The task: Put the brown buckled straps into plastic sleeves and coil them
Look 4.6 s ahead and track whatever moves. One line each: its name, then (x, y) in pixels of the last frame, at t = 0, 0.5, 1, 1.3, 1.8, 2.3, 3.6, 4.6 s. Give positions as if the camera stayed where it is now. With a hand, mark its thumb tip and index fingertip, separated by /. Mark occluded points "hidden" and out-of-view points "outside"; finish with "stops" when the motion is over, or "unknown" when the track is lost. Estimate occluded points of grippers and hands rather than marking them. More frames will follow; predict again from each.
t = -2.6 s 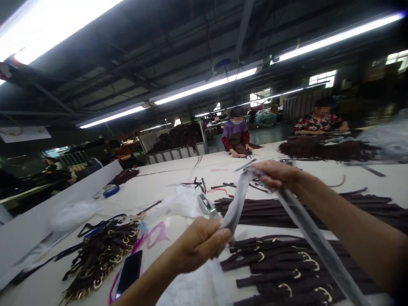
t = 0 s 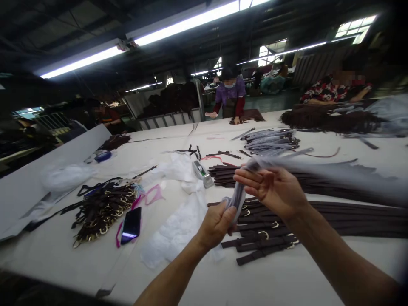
brown strap in translucent plastic sleeve: (244, 180) (212, 202) (239, 222) (240, 222) (270, 255) (342, 260) (349, 225) (353, 235)
small white and tan paper strip: hidden hidden hidden hidden hidden hidden outside (391, 277)
left hand: (234, 207)/(238, 220) (194, 176)/(209, 180) (250, 240)/(249, 225) (243, 231)/(245, 241) (275, 277)/(255, 269) (328, 274)/(334, 264) (349, 231)/(347, 231) (360, 239)/(353, 246)
right hand: (260, 167)/(252, 169) (220, 245)/(218, 252) (245, 221)/(238, 227) (269, 203)/(245, 216) (279, 246)/(261, 236) (362, 262)/(342, 247) outside (352, 242)/(348, 248)

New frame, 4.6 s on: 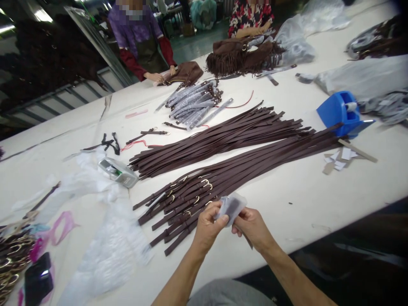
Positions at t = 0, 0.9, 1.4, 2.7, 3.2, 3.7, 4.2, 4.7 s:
brown strap in translucent plastic sleeve: (229, 208) (237, 199) (237, 204) (234, 202) stops
small white and tan paper strip: (248, 239) (253, 221) (249, 227) (239, 212) (238, 210) stops
left hand: (228, 217)/(227, 222) (248, 210)/(247, 209) (244, 217)/(243, 213) (238, 215)/(239, 211) (236, 214)/(239, 209) (236, 214)/(239, 211) (236, 214)/(240, 215) (236, 213)/(239, 211)
right hand: (228, 216)/(228, 219) (255, 227)/(247, 214) (255, 226)/(244, 219) (243, 213)/(240, 213) (243, 210)/(239, 211) (244, 209)/(238, 210) (243, 211)/(243, 218) (240, 213)/(242, 218)

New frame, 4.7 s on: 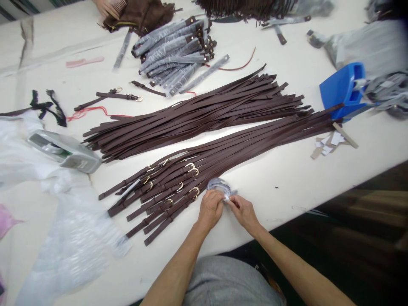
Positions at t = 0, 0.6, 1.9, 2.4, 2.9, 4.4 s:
brown strap in translucent plastic sleeve: (219, 188) (220, 185) hidden hidden (236, 164) (151, 226)
small white and tan paper strip: (226, 197) (226, 195) hidden hidden (239, 171) (158, 238)

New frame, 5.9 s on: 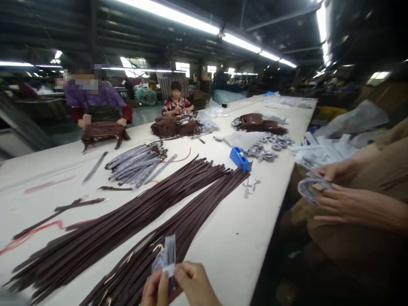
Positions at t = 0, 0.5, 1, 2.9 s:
left hand: (166, 273)/(165, 271) (192, 260)/(193, 256) (158, 295)/(161, 292) unknown

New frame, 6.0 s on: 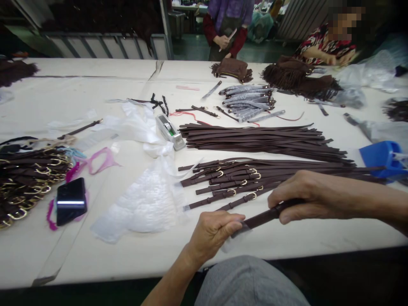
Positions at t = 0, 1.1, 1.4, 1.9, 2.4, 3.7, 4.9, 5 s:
brown strap with gold buckle: (265, 217) (253, 218) (251, 217) (248, 218) (241, 225) (246, 216) (247, 221) (248, 221)
long clear plastic sleeve: (234, 238) (239, 230) (243, 229) (240, 227) (238, 230) (233, 225) (222, 244) (219, 248)
left hand: (240, 224)/(246, 220) (237, 224)/(242, 224) (243, 219)/(243, 223) (262, 245)/(243, 206) (259, 242)/(252, 224) (238, 214)/(243, 214) (237, 225)/(240, 228) (240, 226)/(242, 229)
right hand: (283, 222)/(281, 217) (262, 219)/(260, 219) (257, 226)/(254, 221) (249, 218)/(251, 213) (248, 227)/(246, 224) (254, 217)/(258, 215) (249, 217)/(253, 219) (247, 216)/(253, 218)

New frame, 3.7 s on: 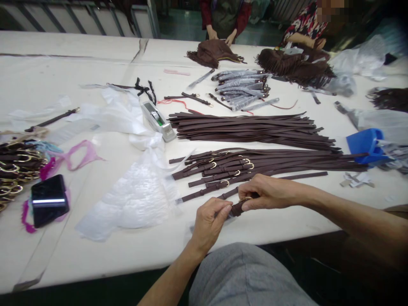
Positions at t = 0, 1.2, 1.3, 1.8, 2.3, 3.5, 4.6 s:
brown strap with gold buckle: (238, 208) (239, 213) (240, 213) (241, 225) (240, 234) (222, 185) (225, 188)
long clear plastic sleeve: (224, 218) (213, 239) (210, 243) (230, 240) (231, 237) (180, 251) (192, 253)
left hand: (230, 207)/(235, 206) (229, 218)/(232, 221) (231, 219)/(234, 222) (239, 225)/(241, 230) (248, 249)/(241, 243) (214, 206)/(205, 203) (233, 203)/(224, 199)
right hand: (247, 209)/(250, 207) (241, 209)/(245, 211) (239, 209)/(245, 210) (246, 227)/(249, 227) (243, 229)/(248, 233) (243, 178)/(240, 174) (242, 182)/(243, 183)

